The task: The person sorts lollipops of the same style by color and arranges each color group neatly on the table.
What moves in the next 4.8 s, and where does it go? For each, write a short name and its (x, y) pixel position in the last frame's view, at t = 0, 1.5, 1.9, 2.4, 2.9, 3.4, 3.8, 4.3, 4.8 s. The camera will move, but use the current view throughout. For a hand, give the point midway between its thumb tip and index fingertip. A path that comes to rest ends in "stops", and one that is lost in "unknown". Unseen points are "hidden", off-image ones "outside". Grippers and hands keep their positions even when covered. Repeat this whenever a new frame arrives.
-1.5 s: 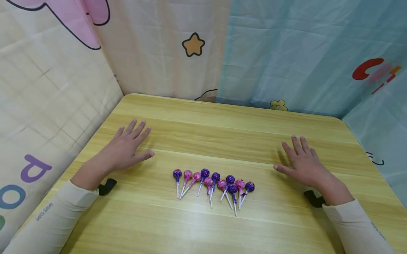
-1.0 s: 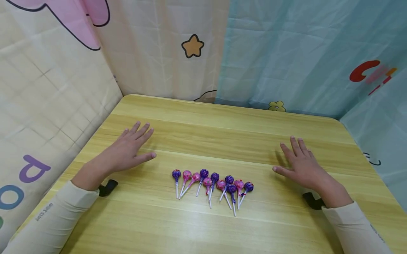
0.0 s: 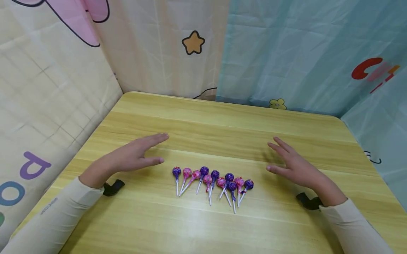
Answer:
left hand: (163, 149) (183, 169) (185, 171) (188, 172) (188, 173) (182, 172) (178, 172) stops
right hand: (267, 156) (247, 171) (246, 175) (246, 180) (246, 184) stops

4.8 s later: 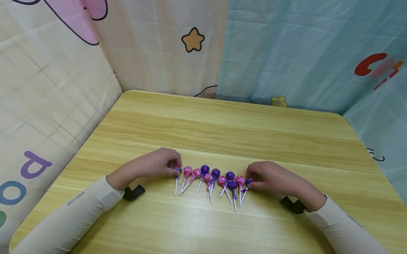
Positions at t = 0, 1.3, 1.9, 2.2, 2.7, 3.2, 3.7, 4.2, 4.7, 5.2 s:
purple lollipop: (177, 176) (185, 137) (199, 122) (201, 122) (206, 124) stops
left hand: (177, 173) (186, 134) (200, 118) (203, 118) (207, 119) (207, 119) (207, 120) (207, 118) (198, 119) (190, 154)

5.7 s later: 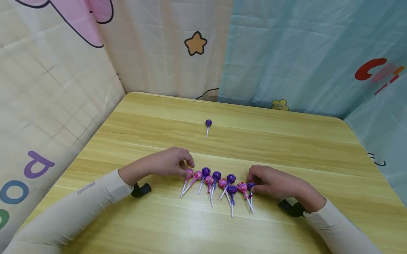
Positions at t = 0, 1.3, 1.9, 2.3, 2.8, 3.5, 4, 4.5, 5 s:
purple lollipop: (251, 191) (252, 169) (233, 132) (222, 125) (216, 126) stops
right hand: (249, 187) (251, 165) (231, 127) (221, 120) (214, 122) (214, 122) (216, 120) (223, 124) (233, 152)

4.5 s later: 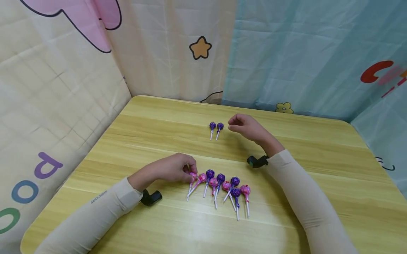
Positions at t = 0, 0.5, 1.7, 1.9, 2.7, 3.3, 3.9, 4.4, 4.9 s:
pink lollipop: (192, 181) (192, 182) (193, 182) (193, 181) (206, 151) (210, 147) stops
left hand: (192, 180) (192, 181) (192, 180) (192, 178) (206, 146) (210, 144) (210, 144) (208, 142) (207, 165)
right hand: (227, 126) (237, 154) (244, 193) stops

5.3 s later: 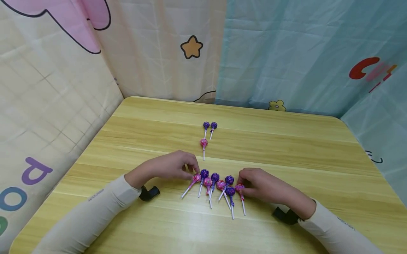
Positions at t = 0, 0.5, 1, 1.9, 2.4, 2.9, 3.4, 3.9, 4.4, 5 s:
pink lollipop: (242, 195) (241, 195) (242, 194) (234, 159) (218, 146) (212, 146) stops
right hand: (238, 191) (237, 191) (238, 189) (231, 155) (216, 142) (210, 142) (210, 142) (213, 141) (223, 159) (228, 191)

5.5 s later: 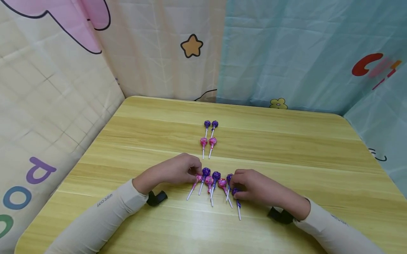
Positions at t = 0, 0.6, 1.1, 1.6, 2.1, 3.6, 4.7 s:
pink lollipop: (196, 183) (196, 184) (195, 180) (205, 163) (219, 145) stops
left hand: (196, 181) (197, 180) (196, 176) (207, 160) (220, 142) (221, 144) (222, 145)

